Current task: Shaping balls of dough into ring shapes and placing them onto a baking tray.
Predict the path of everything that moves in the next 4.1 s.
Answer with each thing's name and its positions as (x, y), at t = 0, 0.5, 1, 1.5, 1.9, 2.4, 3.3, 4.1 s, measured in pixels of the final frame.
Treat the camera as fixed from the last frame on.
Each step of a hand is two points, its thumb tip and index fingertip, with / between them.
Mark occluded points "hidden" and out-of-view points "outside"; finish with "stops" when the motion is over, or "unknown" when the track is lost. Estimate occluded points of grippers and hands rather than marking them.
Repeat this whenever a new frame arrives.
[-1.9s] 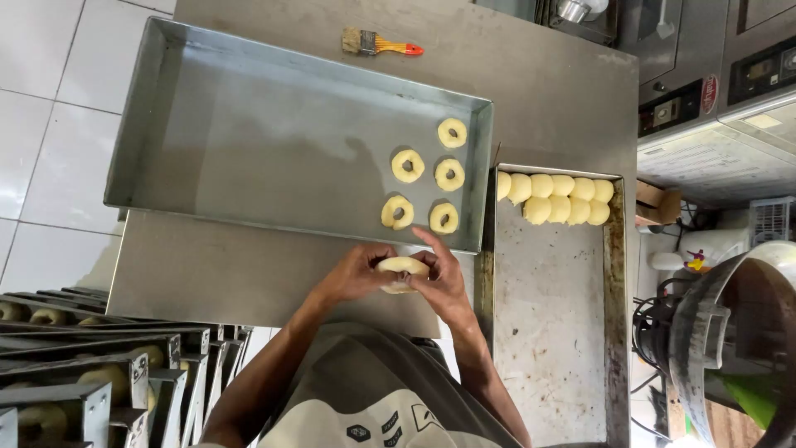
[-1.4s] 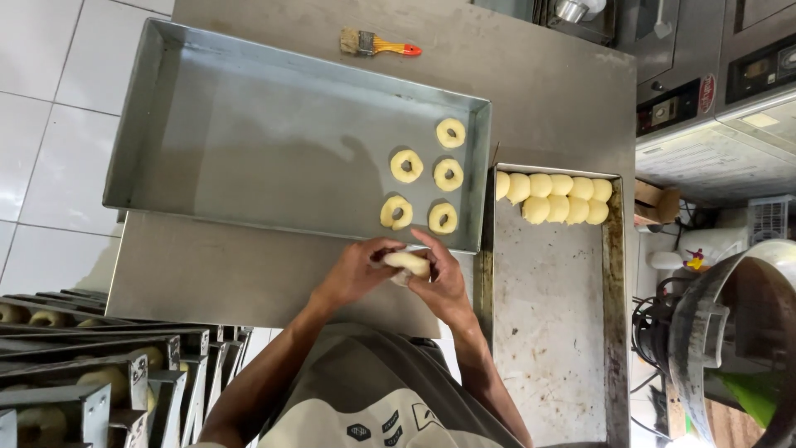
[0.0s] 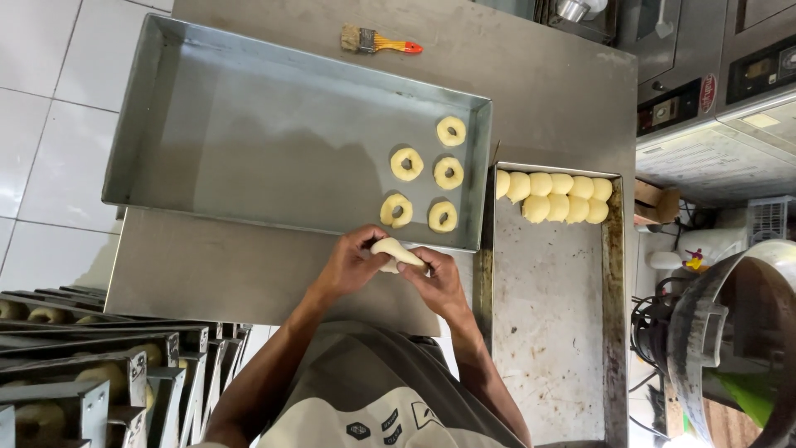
left hand: (389, 257)/(390, 248) (393, 271)/(394, 259) (393, 268)/(400, 250) (405, 270)/(404, 219) (394, 267)/(394, 256) (397, 253)/(388, 253) (401, 264)/(397, 241) (401, 258)/(403, 231)
right hand: (396, 269)/(398, 266) (399, 269)/(398, 262) (406, 278)/(404, 233) (397, 279)/(407, 230) (402, 263)/(401, 250) (405, 254)/(408, 242) (399, 263)/(406, 241) (399, 259)/(408, 236)

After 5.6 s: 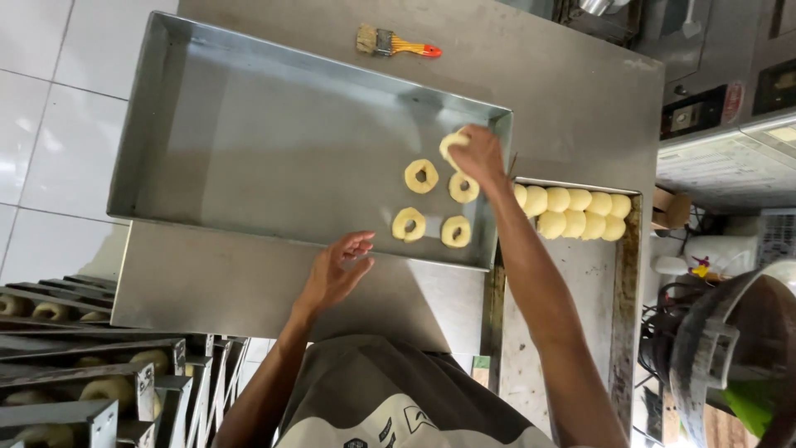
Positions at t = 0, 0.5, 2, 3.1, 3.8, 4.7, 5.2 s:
pale yellow dough piece: (454, 148) (424, 126) (420, 135) stops
pale yellow dough piece: (551, 224) (551, 224) (544, 243) (406, 271) (417, 274) (418, 281) (418, 285)
left hand: (376, 260)/(373, 235) (351, 253)/(347, 228) (386, 276)/(387, 252) (409, 264)/(413, 249) (417, 285)/(418, 252) (405, 297)/(399, 266) (409, 293)/(407, 282)
right hand: (450, 149)/(453, 141) (425, 129)/(430, 123) (559, 237)/(560, 237) (403, 285)/(428, 253) (411, 282)/(447, 247) (415, 294)/(417, 270) (421, 294)/(413, 271)

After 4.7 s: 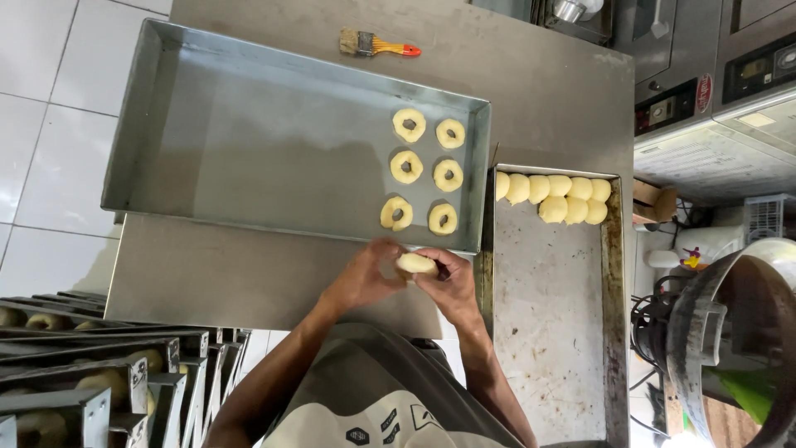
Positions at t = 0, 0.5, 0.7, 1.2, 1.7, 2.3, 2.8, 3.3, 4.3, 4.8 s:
pale yellow dough piece: (417, 264) (417, 267) (418, 266) (413, 264) (412, 262) (408, 263) (410, 267) (402, 259) (405, 260) (399, 251)
left hand: (405, 280)/(397, 248) (408, 275)/(405, 264) (410, 273)/(418, 229) (407, 271)/(403, 257) (408, 278)/(420, 234) (401, 267)/(406, 251) (405, 274)/(408, 228) (408, 266)/(406, 254) (399, 268)/(399, 249) (403, 259)/(401, 253)
right hand: (414, 278)/(415, 254) (420, 276)/(411, 254) (417, 273)/(409, 242) (413, 280)/(421, 238) (411, 272)/(402, 255) (413, 266)/(418, 269) (402, 278)/(405, 262) (402, 268)/(408, 234) (411, 268)/(406, 256) (402, 267)/(405, 241)

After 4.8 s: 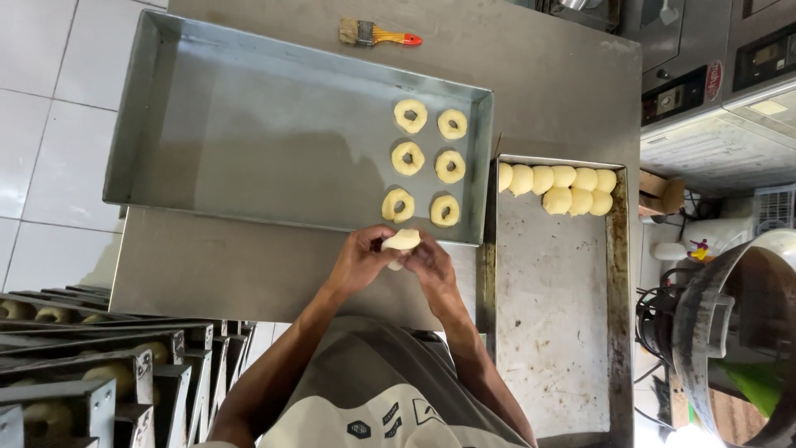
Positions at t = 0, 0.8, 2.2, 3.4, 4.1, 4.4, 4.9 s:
pale yellow dough piece: (400, 245) (420, 250) (432, 254) (425, 253) (436, 257) (429, 251) (429, 260)
left hand: (404, 253)/(402, 247) (420, 268)/(418, 231) (425, 268)/(428, 242) (433, 264)/(442, 238) (426, 266)/(440, 252) (424, 256)/(429, 236) (422, 268)/(423, 255)
right hand: (403, 261)/(406, 235) (414, 260)/(427, 234) (434, 258)/(440, 246) (424, 266)/(426, 248) (435, 259)/(446, 235) (426, 258)/(432, 244) (427, 265)/(433, 238)

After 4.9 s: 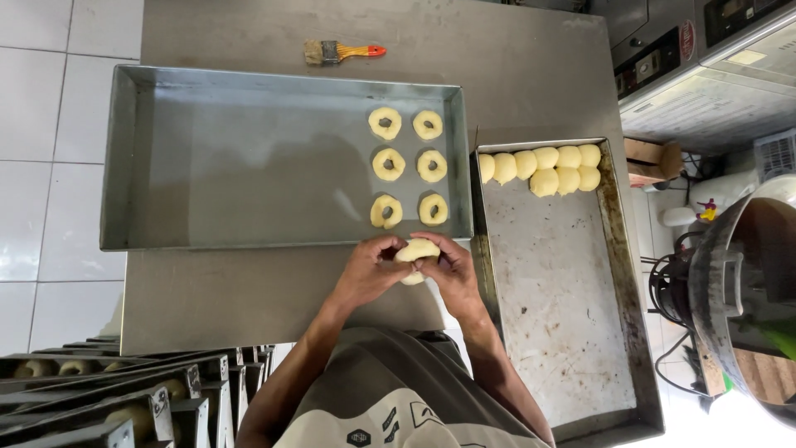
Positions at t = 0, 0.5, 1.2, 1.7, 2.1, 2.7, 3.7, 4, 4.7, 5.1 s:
pale yellow dough piece: (417, 258) (418, 250) (342, 202) (354, 206) (348, 206) (348, 210) (342, 204) stops
pale yellow dough piece: (544, 182) (544, 182) (544, 182) (544, 182) (544, 182) (544, 182) (560, 181) (552, 204) (422, 241) (414, 237)
left hand: (412, 267)/(411, 254) (420, 276)/(407, 212) (345, 203)/(343, 194) (355, 208)/(351, 199) (349, 212)/(345, 188) (347, 211)/(348, 198) (301, 216)/(287, 192) (322, 218)/(312, 195) (402, 250)/(402, 224) (413, 249)/(395, 202)
right hand: (417, 263)/(418, 237) (423, 262)/(434, 218) (445, 263)/(451, 238) (476, 279)/(484, 259) (510, 273)/(520, 256) (510, 222)/(518, 215) (568, 178)/(577, 181) (553, 209)/(563, 208) (433, 251)/(448, 219) (413, 270)/(426, 233)

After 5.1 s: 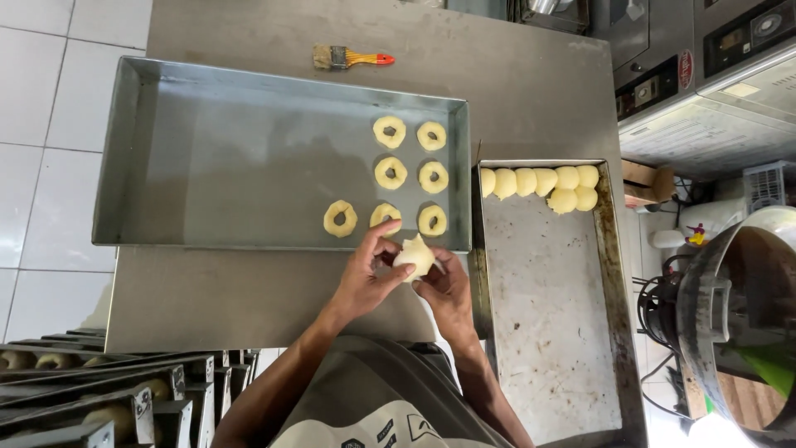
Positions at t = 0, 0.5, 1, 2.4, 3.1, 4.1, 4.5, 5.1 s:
pale yellow dough piece: (414, 259) (425, 268) (428, 263) (425, 275) (419, 274) stops
left hand: (412, 269)/(396, 220) (419, 285)/(420, 252) (425, 286)/(411, 220) (414, 283)/(421, 273) (416, 291)/(418, 285) (414, 278)/(419, 265) (411, 281)/(416, 270) (409, 273)/(408, 259)
right hand: (409, 289)/(425, 252) (419, 284)/(435, 258) (425, 278)/(462, 235) (425, 278)/(429, 272) (419, 277)/(418, 249) (414, 282)/(425, 240) (423, 281)/(437, 235) (414, 281)/(431, 237)

